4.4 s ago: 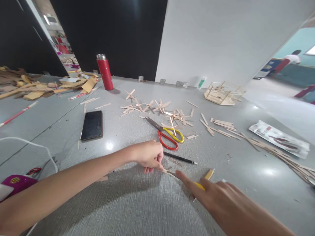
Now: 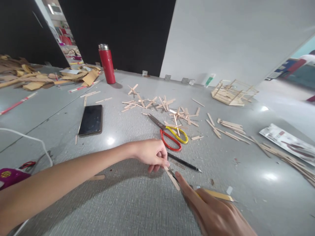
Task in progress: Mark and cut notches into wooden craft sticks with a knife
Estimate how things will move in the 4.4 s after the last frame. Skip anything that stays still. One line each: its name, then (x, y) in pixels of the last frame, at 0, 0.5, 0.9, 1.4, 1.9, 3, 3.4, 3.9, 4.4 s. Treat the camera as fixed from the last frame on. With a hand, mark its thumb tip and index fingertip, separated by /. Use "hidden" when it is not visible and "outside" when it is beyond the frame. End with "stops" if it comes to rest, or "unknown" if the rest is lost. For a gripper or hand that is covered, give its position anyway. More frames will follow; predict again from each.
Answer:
large yellow utility knife: (194, 193) (193, 195) (192, 192) (191, 188) (192, 189) (186, 186) (186, 184) (186, 182) (194, 188)

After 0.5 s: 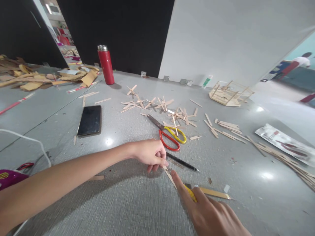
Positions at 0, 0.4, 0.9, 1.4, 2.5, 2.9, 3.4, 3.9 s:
large yellow utility knife: (191, 193) (190, 190) (189, 186) (190, 188) (184, 185) (184, 183) (184, 181) (192, 187)

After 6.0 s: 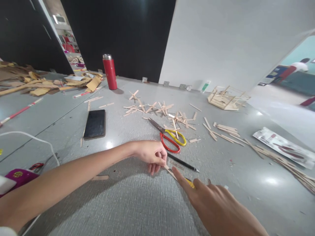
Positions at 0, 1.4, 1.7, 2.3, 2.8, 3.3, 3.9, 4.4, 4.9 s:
wooden craft stick with a marked notch: (171, 172) (236, 216) (231, 210) (182, 168) (180, 173) stops
large yellow utility knife: (190, 184) hidden hidden (208, 181) (203, 185) (202, 186) (201, 186) (198, 188) (198, 187)
left hand: (171, 170)/(162, 169) (257, 225)/(229, 218) (244, 212)/(212, 204) (177, 164)/(171, 168) (177, 169)/(171, 172) stops

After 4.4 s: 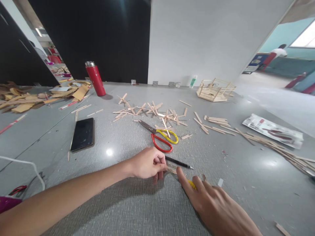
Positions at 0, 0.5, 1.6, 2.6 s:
wooden craft stick with a marked notch: (171, 170) (171, 170) (169, 169) (191, 132)
large yellow utility knife: (192, 185) (192, 184) (189, 183) (202, 163)
left hand: (168, 168)/(164, 173) (170, 169)/(163, 172) (168, 167)/(163, 169) (178, 133)/(179, 144)
right hand: (204, 193)/(179, 171) (203, 191)/(179, 171) (202, 191)/(177, 170) (202, 165)/(193, 152)

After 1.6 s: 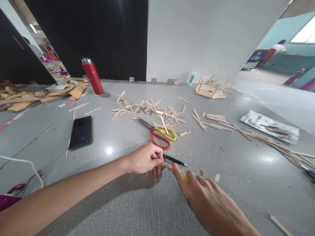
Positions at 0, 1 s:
wooden craft stick with a marked notch: (167, 165) (187, 127)
large yellow utility knife: (187, 178) (199, 159)
left hand: (166, 163)/(161, 165) (175, 129)/(175, 140)
right hand: (199, 186)/(175, 166) (199, 161)/(191, 148)

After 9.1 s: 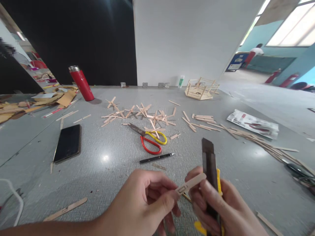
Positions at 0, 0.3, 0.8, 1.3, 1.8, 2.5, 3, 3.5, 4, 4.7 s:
wooden craft stick with a marked notch: (187, 186) (164, 178) (160, 166) (159, 169) (159, 169) (159, 167) (158, 167) (160, 168) (159, 166) (155, 180)
large yellow utility knife: hidden (205, 160) (175, 174) (172, 176) (170, 176) (167, 173) (166, 174) (192, 162) (199, 162) (199, 162)
slim gold craft knife: (188, 198) (188, 198) (188, 198) (188, 198) (188, 198) (188, 198) (188, 198) (188, 198) (184, 192) (178, 183)
left hand: (185, 193)/(180, 199) (160, 179)/(155, 184) (156, 168)/(153, 174) (156, 168)/(154, 176) (157, 169)/(153, 177) (158, 169)/(153, 174) (159, 169)/(153, 173) (157, 168)/(152, 171) (153, 169)/(150, 171) (153, 179)/(146, 184)

